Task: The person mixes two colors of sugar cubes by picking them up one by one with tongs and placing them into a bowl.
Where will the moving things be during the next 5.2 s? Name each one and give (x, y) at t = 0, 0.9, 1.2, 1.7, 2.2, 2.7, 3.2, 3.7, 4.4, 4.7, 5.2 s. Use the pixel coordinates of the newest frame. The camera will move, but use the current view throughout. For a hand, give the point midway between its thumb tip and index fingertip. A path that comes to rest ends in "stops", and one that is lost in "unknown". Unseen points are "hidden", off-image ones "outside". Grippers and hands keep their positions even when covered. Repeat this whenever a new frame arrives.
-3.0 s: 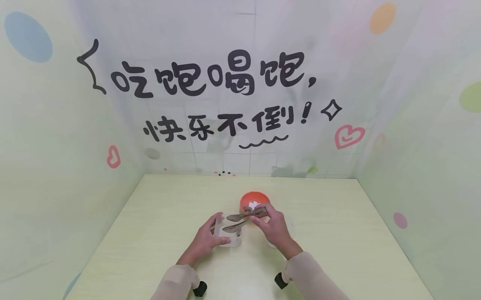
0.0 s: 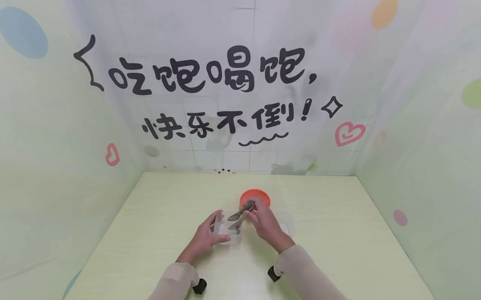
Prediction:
metal tongs: (242, 214) (241, 216) (242, 214) (247, 208) (255, 201) (263, 197) (266, 197) (257, 202) (246, 208) (243, 211) (241, 217)
brown sugar cube: hidden hidden (230, 224) (232, 218) (235, 208) (245, 204) hidden hidden hidden hidden hidden
right hand: (238, 208) (238, 209) (241, 208) (250, 200) (258, 194) (267, 192) (270, 193) (262, 197) (249, 203) (245, 206) (238, 210)

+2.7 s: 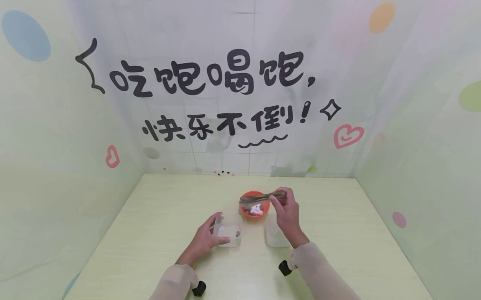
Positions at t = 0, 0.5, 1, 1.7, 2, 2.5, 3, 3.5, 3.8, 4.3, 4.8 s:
metal tongs: (262, 198) (265, 198) (257, 203) (246, 209) (243, 212) (240, 218) (239, 220) (239, 219) (240, 215) (246, 210) (251, 206)
brown sugar cube: (238, 233) (238, 233) (238, 233) (238, 233) (238, 233) hidden hidden hidden (229, 226) (230, 221) (235, 215)
right hand: (266, 194) (269, 194) (261, 198) (248, 204) (245, 207) (237, 212) (234, 214) (236, 212) (241, 209) (250, 204) (256, 199)

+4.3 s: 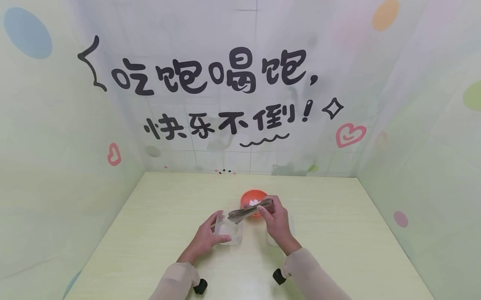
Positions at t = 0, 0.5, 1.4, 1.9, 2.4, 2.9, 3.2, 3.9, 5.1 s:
metal tongs: (249, 210) (254, 206) (267, 198) (269, 196) (269, 196) (254, 206) (250, 210) (245, 216) (242, 222)
brown sugar cube: (232, 220) (237, 214) (248, 205) hidden hidden hidden hidden hidden hidden
right hand: (253, 204) (259, 199) (272, 194) (274, 192) (273, 193) (260, 200) (255, 204) (247, 207) (237, 213)

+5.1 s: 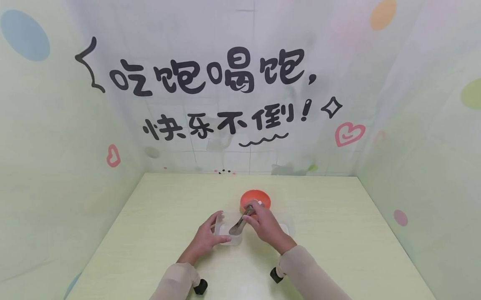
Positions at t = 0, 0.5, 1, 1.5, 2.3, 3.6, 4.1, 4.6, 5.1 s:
metal tongs: (241, 222) (242, 221) (244, 217) (247, 213) (258, 203) (272, 199) (274, 200) (278, 199) (288, 199)
brown sugar cube: hidden hidden (230, 229) (229, 223) (237, 207) hidden hidden hidden hidden
right hand: (237, 213) (237, 213) (246, 208) (251, 204) (265, 198) (277, 198) (278, 198) (284, 201) (293, 202)

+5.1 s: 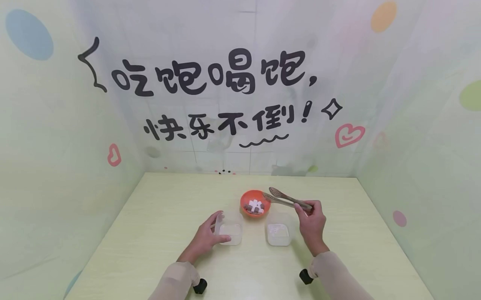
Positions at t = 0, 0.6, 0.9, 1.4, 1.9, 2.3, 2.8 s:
metal tongs: (288, 200) (294, 202) (297, 204) (300, 207) (298, 210) (296, 211) (295, 213)
right hand: (293, 203) (299, 205) (300, 207) (303, 210) (300, 214) (299, 218) (298, 221)

